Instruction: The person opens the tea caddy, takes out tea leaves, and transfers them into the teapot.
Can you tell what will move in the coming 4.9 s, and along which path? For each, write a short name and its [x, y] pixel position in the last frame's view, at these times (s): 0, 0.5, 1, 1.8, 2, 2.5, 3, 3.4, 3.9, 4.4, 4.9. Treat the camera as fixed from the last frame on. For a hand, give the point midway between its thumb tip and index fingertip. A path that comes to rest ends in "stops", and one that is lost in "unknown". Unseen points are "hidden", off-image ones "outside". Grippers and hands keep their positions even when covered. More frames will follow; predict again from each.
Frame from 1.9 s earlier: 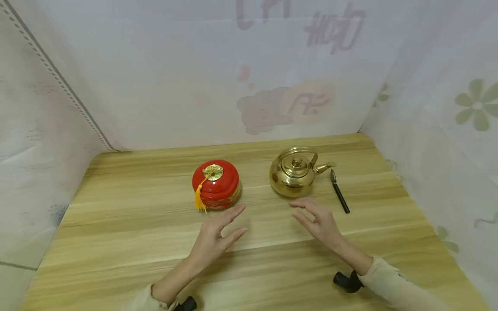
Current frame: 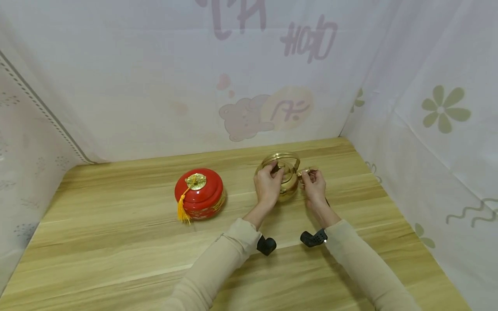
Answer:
gold teapot lid: [283, 171] [284, 171] [286, 178] [274, 219] [274, 225] [276, 230] [275, 231] [274, 234] [255, 241] stops
left hand: [275, 165] [275, 164] [277, 171] [266, 214] [266, 219] [267, 224] [267, 226] [268, 225] [259, 223] [222, 215] [177, 192]
right hand: [299, 172] [299, 171] [299, 171] [299, 171] [299, 171] [300, 171] [299, 171] [300, 172] [306, 178] [290, 182] [239, 188]

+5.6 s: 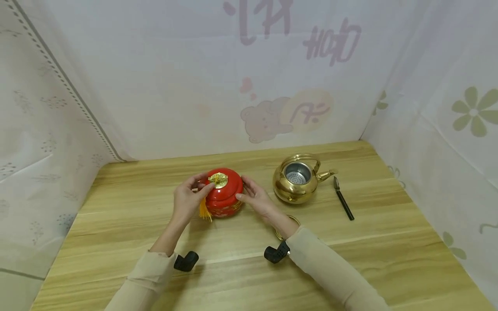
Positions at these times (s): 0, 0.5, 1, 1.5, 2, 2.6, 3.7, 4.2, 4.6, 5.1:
red tea caddy lid with yellow tassel: [220, 184] [221, 184] [221, 183] [221, 183] [221, 183] [213, 186] [187, 243] [190, 248] stops
left hand: [204, 180] [211, 179] [211, 180] [211, 180] [211, 180] [202, 183] [176, 242] [179, 246] [179, 248] [178, 251]

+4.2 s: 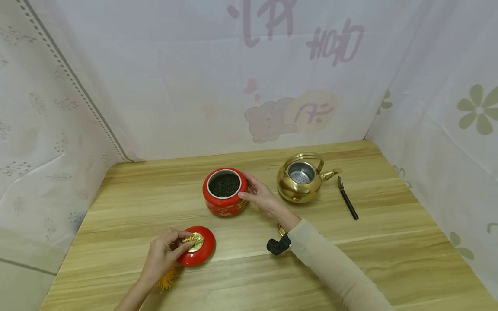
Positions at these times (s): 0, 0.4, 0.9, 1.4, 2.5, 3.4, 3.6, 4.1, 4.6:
left hand: [185, 244] [184, 245] [184, 248] [184, 249] [194, 197] [206, 189] stops

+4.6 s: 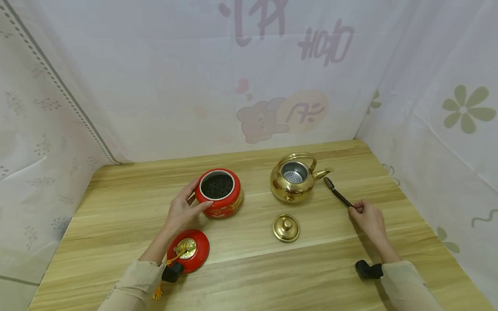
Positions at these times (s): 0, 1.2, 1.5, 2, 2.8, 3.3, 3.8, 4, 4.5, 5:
dark wooden tea scoop: [340, 196] [354, 188] [332, 183] [279, 178] [236, 181] [233, 181] [230, 182] [230, 183] [227, 187] [225, 186]
right hand: [348, 210] [366, 186] [345, 180] [289, 174] [238, 176] [227, 179] [223, 183] [224, 184] [219, 189] [218, 187]

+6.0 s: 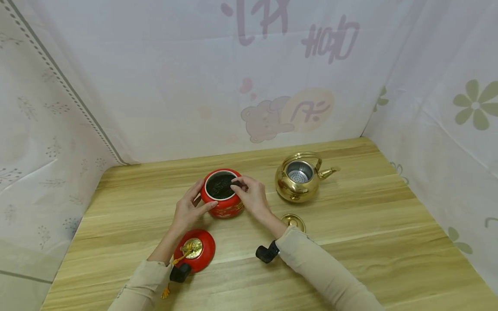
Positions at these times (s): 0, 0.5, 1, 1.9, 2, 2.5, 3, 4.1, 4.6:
dark wooden tea scoop: [232, 184] [233, 183] [235, 184] [240, 182] [241, 181] [250, 177] [277, 174] [331, 175] [329, 173]
scoopful of dark tea leaves: hidden hidden [221, 186] [223, 183] [224, 181] [228, 177] [254, 173] [307, 170] [306, 169]
right hand: [225, 185] [227, 183] [233, 182] [248, 179] [249, 178] [262, 175] [291, 173] [345, 177] [343, 174]

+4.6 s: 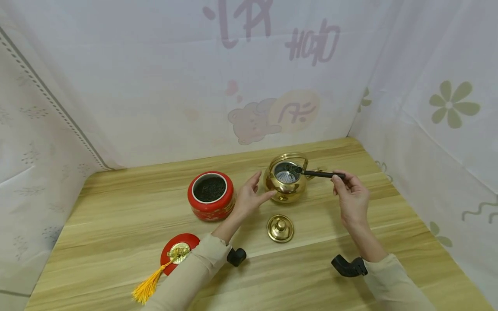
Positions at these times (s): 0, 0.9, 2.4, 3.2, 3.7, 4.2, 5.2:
dark wooden tea scoop: [314, 173] [310, 172] [306, 171] [303, 173] [274, 174] [245, 177] [224, 183]
scoopful of dark tea leaves: [292, 169] [289, 170] [281, 174] stops
left hand: [262, 181] [270, 177] [270, 177] [259, 188] [224, 198] [186, 194] [192, 196]
right hand: [329, 174] [321, 171] [311, 168] [313, 170] [284, 170] [253, 173] [224, 179]

